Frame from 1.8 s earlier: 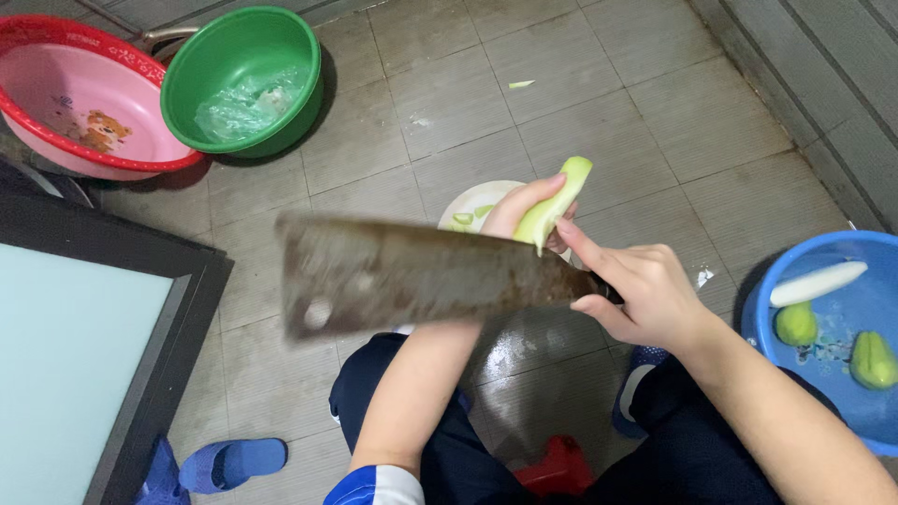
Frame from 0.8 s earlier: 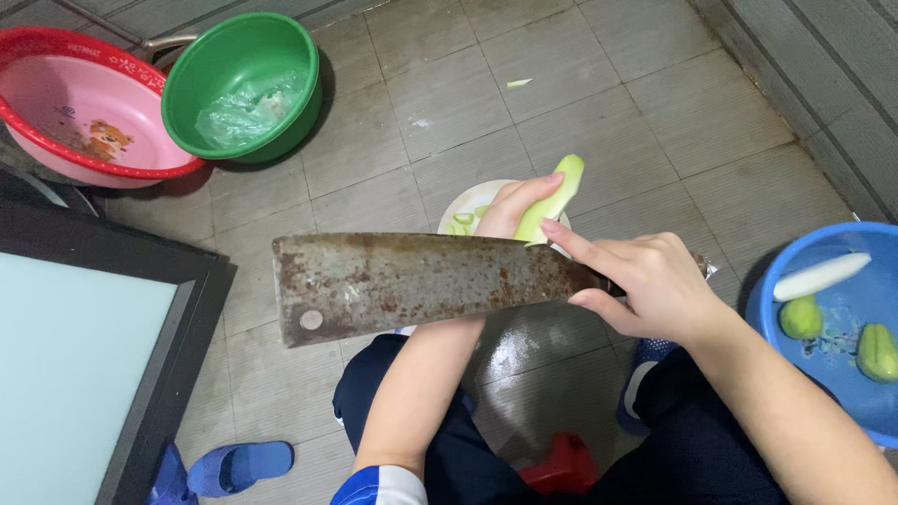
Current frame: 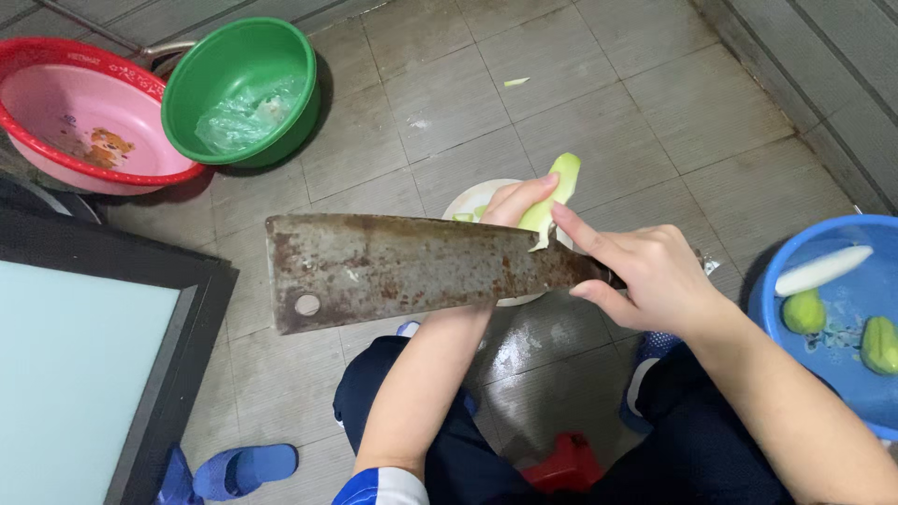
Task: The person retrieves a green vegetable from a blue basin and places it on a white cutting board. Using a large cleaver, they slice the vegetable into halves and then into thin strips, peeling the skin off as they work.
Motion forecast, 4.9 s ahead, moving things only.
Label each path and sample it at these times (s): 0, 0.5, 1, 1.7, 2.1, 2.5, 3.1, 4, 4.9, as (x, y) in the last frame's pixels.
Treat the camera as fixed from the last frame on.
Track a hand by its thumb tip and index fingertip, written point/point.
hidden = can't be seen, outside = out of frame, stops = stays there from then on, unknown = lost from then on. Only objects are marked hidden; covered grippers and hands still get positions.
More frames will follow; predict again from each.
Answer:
large rusty cleaver with wooden handle: (446, 264) (446, 252) (447, 239) (441, 244) (443, 183) (594, 141) (547, 238) (500, 275) (517, 267)
narrow green chayote wedge: (550, 202) (548, 207) (545, 222) (538, 233) (530, 228) (471, 188) (453, 250) (490, 278) (468, 252)
left hand: (536, 208)/(551, 184) (545, 227)/(545, 191) (533, 193)/(549, 214) (527, 200)/(543, 218) (518, 198)/(534, 208) (460, 160)/(479, 185) (458, 246)/(455, 251) (485, 286)/(481, 278) (472, 253)/(467, 249)
right hand: (568, 292)/(557, 209) (566, 283)/(559, 204) (562, 277)/(557, 207) (556, 277)/(550, 210) (564, 258)/(557, 201) (613, 160)/(594, 169) (551, 245)/(546, 262) (516, 313)/(522, 295) (533, 307)/(536, 300)

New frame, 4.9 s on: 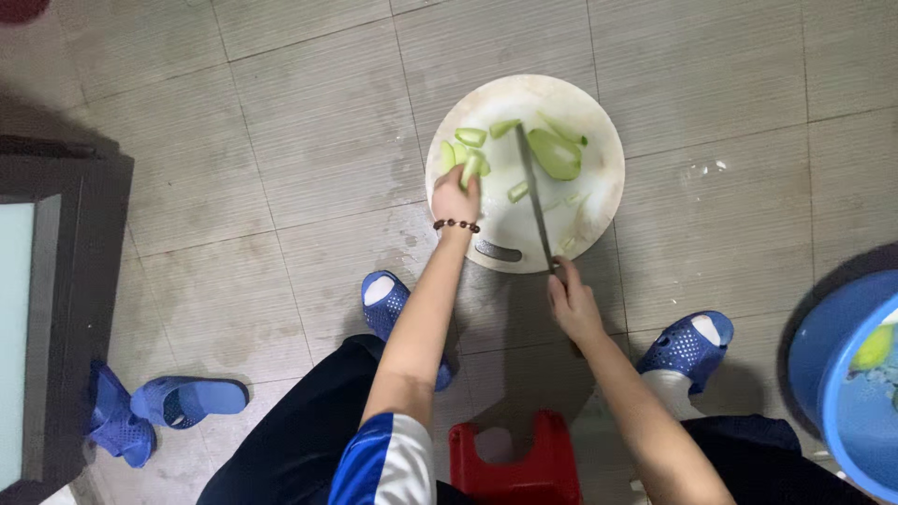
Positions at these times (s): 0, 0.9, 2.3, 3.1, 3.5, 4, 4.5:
large rusty cleaver with wooden handle: (539, 213) (606, 213) (578, 216) (782, 471) (702, 490) outside outside
narrow green chayote wedge: (470, 170) (492, 180) hidden hidden hidden hidden hidden
large green chayote piece: (554, 154) (554, 154) (499, 167) (562, 214) (514, 208) (548, 249) (573, 191)
left hand: (477, 177)/(469, 167) (541, 178)/(516, 179) (505, 196)/(507, 174) (506, 254)/(570, 242) (462, 248)/(556, 242) (454, 320)/(520, 317) (492, 225)/(537, 250)
right hand: (552, 280)/(556, 263) (598, 265)/(602, 249) (581, 286)/(596, 259) outside/(815, 493) outside outside outside

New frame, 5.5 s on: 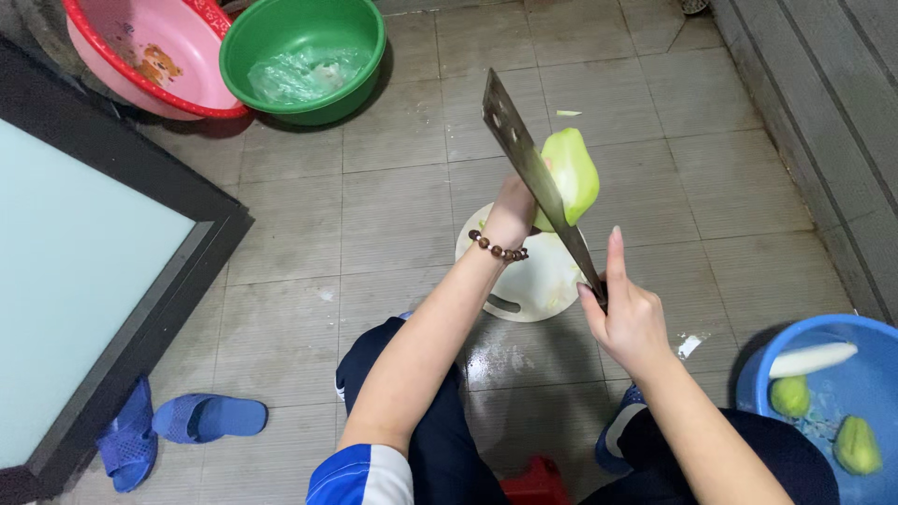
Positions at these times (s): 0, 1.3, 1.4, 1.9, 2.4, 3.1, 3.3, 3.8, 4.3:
large rusty cleaver with wooden handle: (544, 189) (530, 173) (529, 172) (509, 186) (515, 192) (535, 185) (535, 186) (624, 162) (631, 209)
large green chayote piece: (567, 178) (568, 205) (565, 206) (564, 196) (566, 200) (556, 219) (554, 221) (526, 211) (485, 270)
left hand: (541, 164)/(557, 178) (536, 199)/(557, 206) (536, 196)/(557, 205) (572, 217)/(564, 212) (574, 210)/(567, 214) (561, 221)/(548, 237) (559, 220)/(547, 235) (539, 227)/(514, 215) (499, 282)/(469, 269)
right hand: (581, 286)/(619, 231) (574, 266)/(630, 207) (574, 267)/(632, 208) (573, 271)/(622, 210) (573, 276)/(632, 206) (582, 267)/(642, 194) (578, 268)/(637, 195) (620, 236)/(696, 191) (631, 269)/(684, 232)

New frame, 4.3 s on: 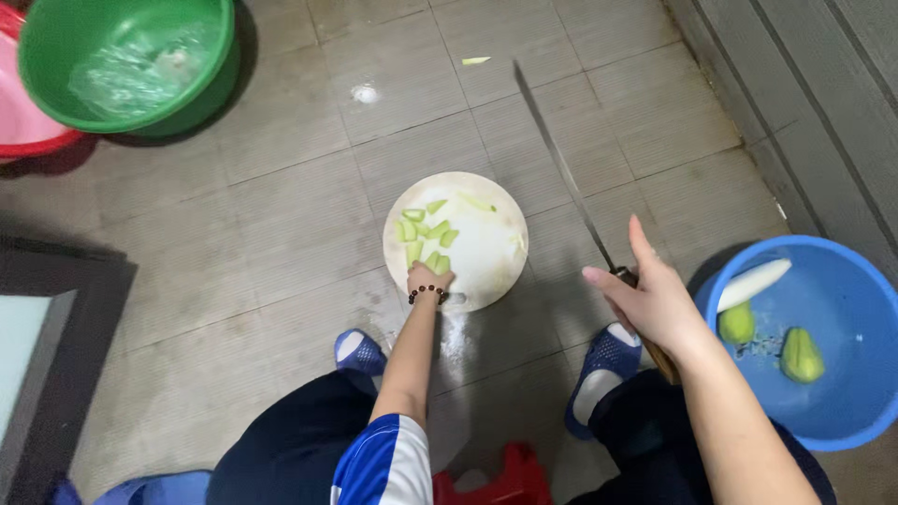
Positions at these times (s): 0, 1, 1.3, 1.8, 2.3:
large rusty cleaver with wooden handle: (578, 203) (527, 172) (560, 183) (405, 307) (401, 338)
large green chayote piece: (435, 264) (438, 174) (431, 225) (468, 247) (499, 279)
left hand: (453, 274)/(418, 266) (420, 175)/(435, 170) (390, 210)/(443, 189) (444, 235)/(508, 192) (478, 266)/(551, 227)
right hand: (589, 279)/(639, 219) (555, 264)/(579, 196) (586, 313)/(632, 221) (550, 386)/(596, 312) (551, 384)/(599, 318)

